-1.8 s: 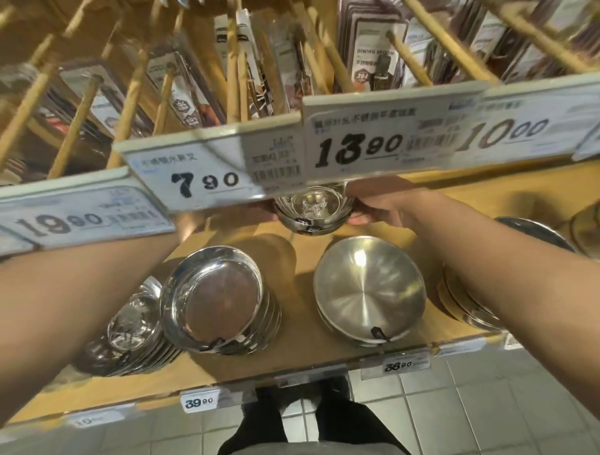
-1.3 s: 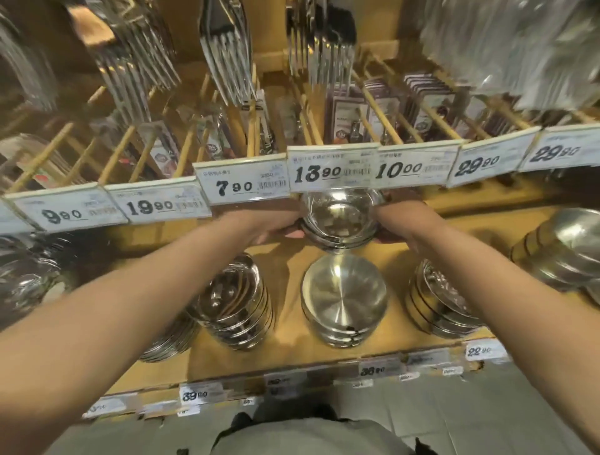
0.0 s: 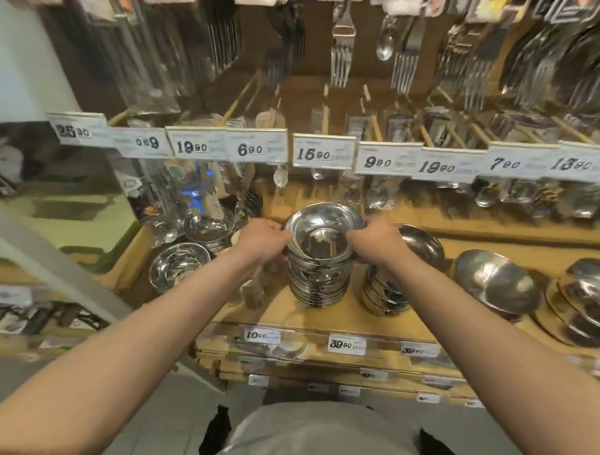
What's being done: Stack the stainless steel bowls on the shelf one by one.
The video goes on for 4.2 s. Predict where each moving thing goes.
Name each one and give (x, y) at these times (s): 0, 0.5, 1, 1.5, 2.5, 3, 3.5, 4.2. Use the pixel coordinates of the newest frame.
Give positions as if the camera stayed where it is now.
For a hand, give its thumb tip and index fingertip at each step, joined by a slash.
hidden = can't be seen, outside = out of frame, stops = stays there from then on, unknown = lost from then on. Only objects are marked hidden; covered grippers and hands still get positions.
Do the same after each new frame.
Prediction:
few nested shiny steel bowls: (323, 235) (319, 243) stops
left hand: (291, 239)/(282, 241) (292, 252)/(289, 254) (292, 258)/(292, 263) (296, 254)/(293, 259) (288, 251)/(286, 251) (292, 245)/(287, 247) (284, 247)/(285, 246) (280, 246)/(289, 244)
right hand: (350, 235)/(350, 238) (344, 248)/(348, 235) (340, 254)/(355, 245) (335, 256)/(357, 242) (343, 257)/(346, 258) (339, 256)/(346, 257) (347, 258)/(350, 258) (355, 245)/(352, 244)

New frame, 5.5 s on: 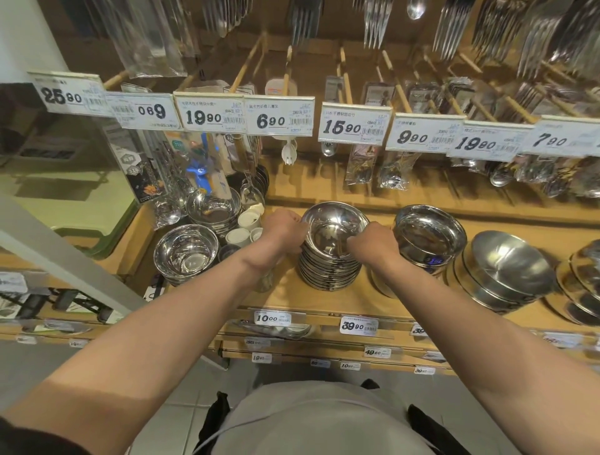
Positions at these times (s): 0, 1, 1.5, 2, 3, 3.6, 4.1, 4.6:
left hand: (306, 225)/(308, 230) (306, 224)/(306, 230) (311, 215)/(303, 228) (307, 218)/(308, 229) (306, 220)/(314, 232) (305, 222)/(297, 243) (296, 227)/(299, 239) (309, 213)/(310, 204)
right hand: (354, 241)/(360, 244) (354, 238)/(362, 241) (353, 236)/(360, 242) (354, 238)/(361, 248) (364, 228)/(357, 229) (369, 236)/(362, 239) (369, 239)/(361, 242) (402, 242)/(388, 240)

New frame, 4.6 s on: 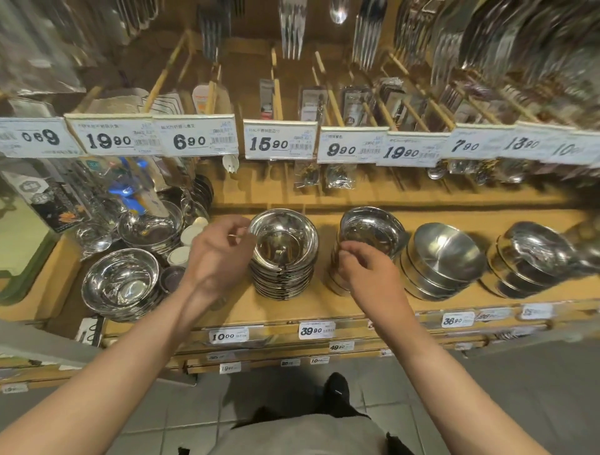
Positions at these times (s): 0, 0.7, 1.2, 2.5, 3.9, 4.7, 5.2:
left hand: (250, 230)/(251, 219) (348, 236)/(359, 253) (337, 219)/(356, 239) (352, 228)/(366, 235) (339, 228)/(342, 231) (333, 223)/(346, 229) (331, 228)/(337, 238)
right hand: (344, 251)/(333, 248) (419, 241)/(402, 248) (398, 226)/(378, 239) (394, 215)/(382, 231) (396, 219)/(388, 233) (398, 222)/(392, 231) (398, 220)/(395, 236)

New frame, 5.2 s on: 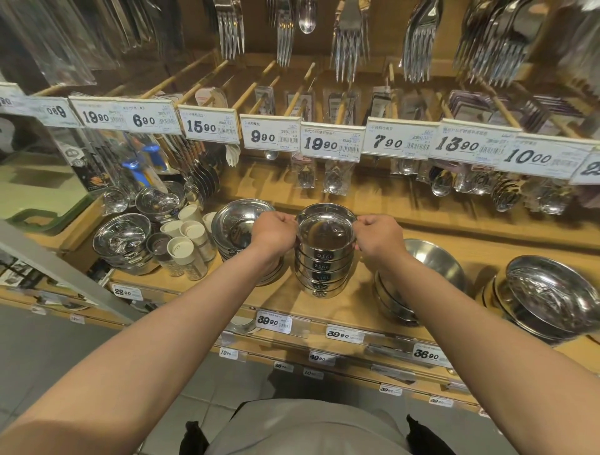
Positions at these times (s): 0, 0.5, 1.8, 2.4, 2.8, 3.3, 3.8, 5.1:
stack of polished steel bowls: (324, 248) (324, 248) (310, 246) stops
left hand: (290, 221)/(297, 233) (289, 220)/(298, 227) (396, 266)/(403, 275) (385, 270)/(390, 273) (383, 270)/(390, 281) (381, 268)/(388, 277) (400, 262)/(400, 260) (505, 294)/(514, 305)
right hand: (358, 223)/(353, 240) (357, 224)/(351, 240) (473, 287)/(463, 288) (460, 280)/(444, 272) (464, 276)/(448, 275) (465, 285)/(450, 290) (503, 313)/(501, 329) outside/(589, 317)

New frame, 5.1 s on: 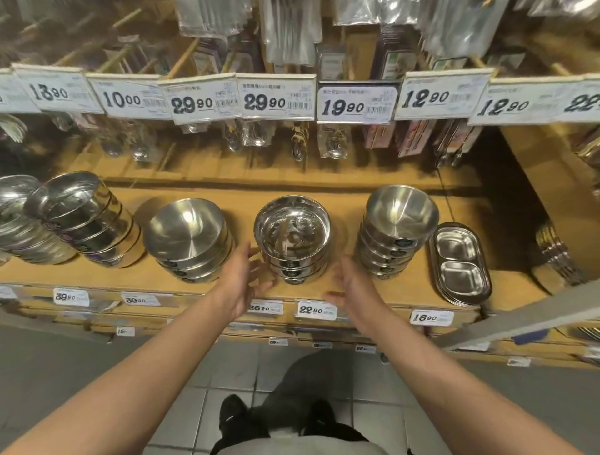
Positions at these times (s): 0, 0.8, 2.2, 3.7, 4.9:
tall stack of small brushed steel bowls: (396, 230) (392, 231) (387, 190) (305, 169) (271, 171)
left hand: (248, 242)/(267, 251) (359, 226)/(379, 233) (361, 178)/(390, 184) (279, 159)/(287, 176) (240, 161)/(253, 171)
right hand: (335, 250)/(329, 254) (434, 232)/(415, 231) (419, 180)/(394, 187) (329, 165)/(311, 171) (292, 158)/(289, 165)

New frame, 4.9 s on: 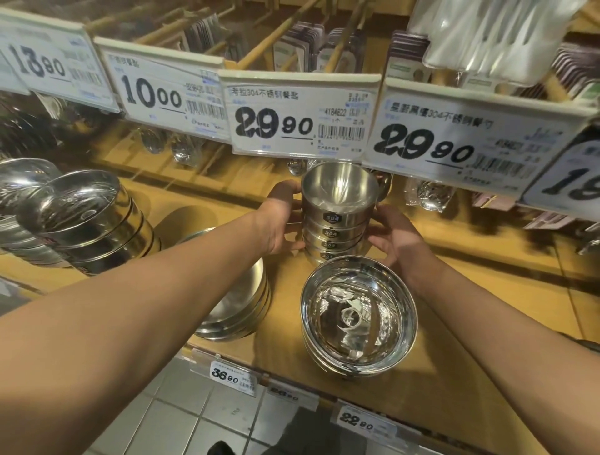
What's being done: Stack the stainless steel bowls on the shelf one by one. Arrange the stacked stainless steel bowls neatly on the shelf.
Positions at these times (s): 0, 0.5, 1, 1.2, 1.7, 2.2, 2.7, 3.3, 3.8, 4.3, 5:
few nested shiny steel bowls: (19, 182) (19, 182) (19, 182) (19, 182) (19, 182) (19, 182) (19, 182) (19, 182) (19, 195) outside outside
stack of thin-rimmed shiny steel bowls: (33, 251) (33, 251) (33, 251) (33, 251) (33, 251) (33, 251) (33, 251) (33, 251) (42, 248) (20, 252) outside
left hand: (301, 191)/(314, 207) (303, 191)/(316, 205) (303, 191)/(315, 203) (291, 190)/(302, 205) (155, 264)/(180, 265) outside outside outside (17, 183)/(37, 201) outside/(25, 199) outside
right hand: (372, 202)/(363, 208) (373, 203)/(359, 208) (369, 202)/(364, 205) (389, 201)/(379, 209) (363, 233)/(346, 237) (60, 278)/(54, 285) (2, 261)/(6, 268) (38, 213)/(52, 211) (25, 195)/(55, 197) (21, 195)/(28, 193) outside

